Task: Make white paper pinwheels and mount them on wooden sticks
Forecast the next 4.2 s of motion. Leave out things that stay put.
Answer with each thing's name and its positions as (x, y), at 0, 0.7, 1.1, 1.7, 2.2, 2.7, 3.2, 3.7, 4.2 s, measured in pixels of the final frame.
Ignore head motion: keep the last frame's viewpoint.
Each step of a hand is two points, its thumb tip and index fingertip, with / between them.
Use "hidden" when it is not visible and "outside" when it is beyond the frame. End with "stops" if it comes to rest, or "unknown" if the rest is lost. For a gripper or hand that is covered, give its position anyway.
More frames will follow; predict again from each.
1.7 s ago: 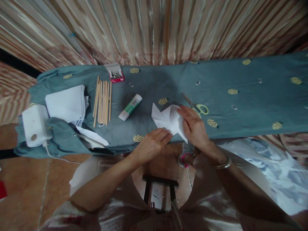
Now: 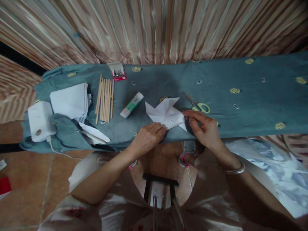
right hand: (189, 119)/(181, 116) (176, 124)/(174, 125) (174, 123)/(173, 125) (173, 123)/(172, 125) (172, 123)/(173, 123) (173, 123)/(171, 121) (173, 126)/(165, 120) (169, 128)/(161, 119) (182, 119)/(178, 109)

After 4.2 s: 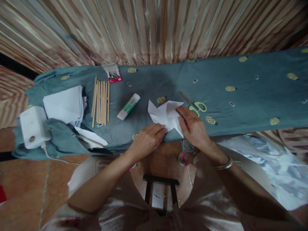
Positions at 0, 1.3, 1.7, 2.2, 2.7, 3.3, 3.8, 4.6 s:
white paper pinwheel: (167, 116) (161, 112) (160, 110) (160, 110) (164, 111) (164, 106) (162, 107) (156, 109)
left hand: (164, 135)/(167, 131) (155, 128)/(159, 124) (156, 128)/(159, 124) (156, 128)/(160, 125) (157, 126)/(161, 122) (159, 118)/(149, 98) (158, 115)/(158, 111) (155, 113)/(150, 108)
right hand: (180, 119)/(175, 109) (165, 122)/(161, 113) (164, 122)/(159, 113) (165, 122)/(161, 114) (170, 117)/(178, 101) (172, 110)/(183, 93) (170, 111)/(178, 92) (159, 116)/(163, 100)

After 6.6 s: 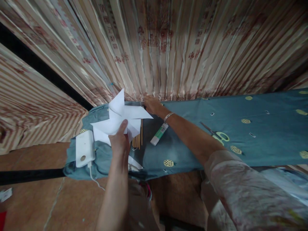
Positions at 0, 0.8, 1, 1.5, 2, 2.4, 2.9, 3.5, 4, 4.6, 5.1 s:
white paper pinwheel: (122, 117) (126, 116) (135, 116) (170, 122) (177, 123) (180, 126) (185, 128) stops
metal thumbtack: hidden hidden hidden hidden (194, 137) (197, 135) (187, 134) stops
left hand: (126, 120)/(120, 116) (130, 119)/(124, 113) (138, 119)/(130, 113) (172, 124)/(166, 121) (179, 126)/(173, 123) (183, 129)/(178, 126) (185, 132)/(181, 130) (187, 132)/(181, 130) (186, 134)/(182, 132) stops
right hand: (147, 107)/(146, 106) (154, 103)/(155, 106) (169, 112)/(171, 116) (197, 140)/(192, 141) (197, 138)/(193, 140) (199, 137)/(198, 136) (190, 137)/(188, 136) stops

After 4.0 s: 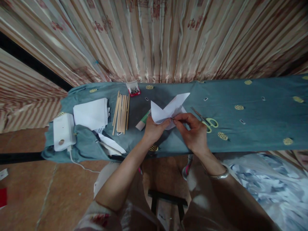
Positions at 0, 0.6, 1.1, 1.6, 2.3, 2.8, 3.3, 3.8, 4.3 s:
white paper pinwheel: (169, 114) (169, 113) (169, 113) (167, 115) (175, 122) (175, 121) (174, 121) stops
metal thumbtack: (172, 119) (172, 119) (173, 120) (171, 118) (176, 124) (175, 123) (174, 123) stops
left hand: (171, 120)/(167, 117) (171, 120)/(167, 117) (172, 121)/(168, 119) (171, 118)/(166, 115) (178, 126)/(171, 122) (177, 124)/(172, 122) (175, 123)/(171, 120) stops
right hand: (175, 121)/(174, 120) (175, 122)/(175, 121) (174, 122)/(175, 121) (182, 117)/(184, 112) (179, 127)/(178, 123) (176, 125)/(176, 122) (175, 124)/(175, 120) (175, 125)/(174, 122) (173, 126)/(174, 124)

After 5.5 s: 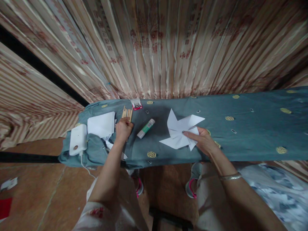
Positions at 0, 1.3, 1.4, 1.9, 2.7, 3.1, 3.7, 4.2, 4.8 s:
white paper pinwheel: (181, 132) (179, 142) (180, 142) (181, 143) (183, 139) (179, 148) (183, 147) stops
wooden stick: hidden (171, 139) (172, 139) (172, 142) (165, 136) (162, 134) (172, 146) stops
left hand: (130, 123)/(130, 121) (168, 145)/(169, 153) (168, 145)/(169, 153) (167, 147)/(166, 156) (165, 146)/(164, 155) (160, 139)/(161, 141) (165, 149)/(155, 160) stops
right hand: (183, 133)/(183, 131) (188, 140)/(180, 137) (189, 139)/(182, 137) (190, 140)/(185, 136) (187, 138)/(183, 137) (185, 145)/(179, 144) (189, 145)/(183, 141) stops

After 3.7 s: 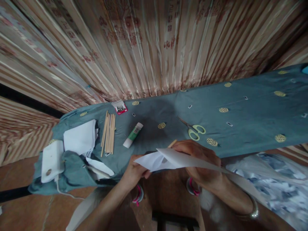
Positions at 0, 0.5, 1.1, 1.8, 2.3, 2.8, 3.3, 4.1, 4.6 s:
white paper pinwheel: (173, 160) (174, 160) (174, 160) (175, 160) (172, 150) (173, 141) (166, 159) (173, 160) (169, 141)
wooden stick: (163, 156) (163, 156) (164, 156) (164, 156) (163, 156) (161, 157) (160, 157) (161, 156) (158, 166)
left hand: (154, 162)/(144, 177) (155, 161)/(145, 177) (154, 161)/(144, 177) (154, 162)/(144, 176) (155, 160)/(152, 173) (153, 157)/(157, 164) (155, 162)/(150, 176) (156, 162)/(145, 180) (156, 158)/(155, 167)
right hand: (181, 155)/(172, 152) (181, 155)/(173, 151) (181, 155)/(173, 151) (182, 154)/(174, 152) (175, 147)/(173, 146) (174, 143)/(175, 142) (178, 157)/(169, 153) (179, 153)/(172, 152) (171, 140)/(171, 141)

